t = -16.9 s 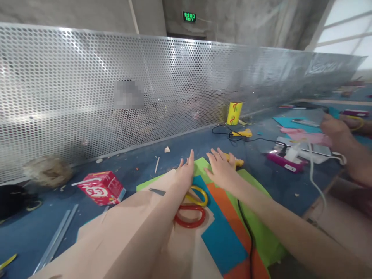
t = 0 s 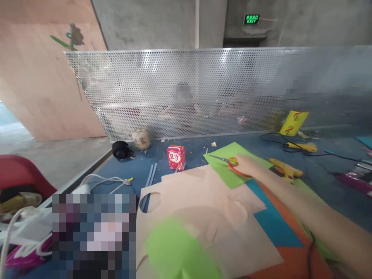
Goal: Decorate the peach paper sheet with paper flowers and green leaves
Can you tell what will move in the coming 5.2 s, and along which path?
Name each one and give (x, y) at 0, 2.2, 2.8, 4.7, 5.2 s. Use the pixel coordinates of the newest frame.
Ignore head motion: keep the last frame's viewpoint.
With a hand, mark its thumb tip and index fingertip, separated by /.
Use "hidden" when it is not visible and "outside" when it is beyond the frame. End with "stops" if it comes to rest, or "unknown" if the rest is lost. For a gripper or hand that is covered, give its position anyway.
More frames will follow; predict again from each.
scissors with red and yellow handles: (230, 163) (238, 174) stops
green paper strip: hidden (242, 214) (216, 207) (235, 223) (212, 220)
right hand: (229, 163)/(237, 161) (227, 203)/(215, 200) (233, 222)/(212, 209) (220, 213)/(211, 206) (217, 208)/(206, 204)

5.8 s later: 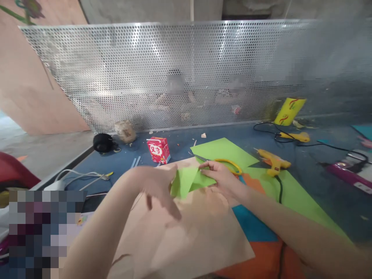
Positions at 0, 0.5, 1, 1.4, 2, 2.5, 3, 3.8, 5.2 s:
green paper strip: (189, 181) (187, 148) (181, 165) (170, 157) (175, 161) (170, 163) (170, 164) (173, 169) (186, 150)
left hand: (175, 208)/(190, 176) (206, 177)/(206, 160) (206, 167)/(197, 156) (178, 153)/(178, 145) (194, 156)/(187, 148) (193, 157)/(192, 152) (192, 157)/(194, 154) (206, 166)/(190, 155) (176, 146)/(174, 145)
right hand: (199, 171)/(199, 169) (206, 162)/(211, 159) (204, 162)/(207, 161) (208, 158)/(214, 166) (208, 160)/(213, 167) (203, 164)/(208, 166) (206, 161)/(213, 169) (206, 162)/(213, 171) (212, 155)/(218, 158)

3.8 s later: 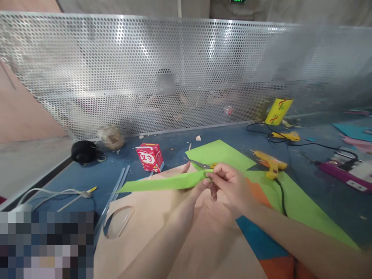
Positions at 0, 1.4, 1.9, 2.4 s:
green paper strip: (169, 183) (183, 159) (172, 172) (174, 175)
left hand: (207, 177)/(187, 163) (171, 155)/(168, 154) (200, 172)/(193, 163) (203, 179)/(200, 174)
right hand: (207, 172)/(214, 182) (213, 165)/(219, 167) (207, 173)/(214, 175) (201, 177)/(206, 177)

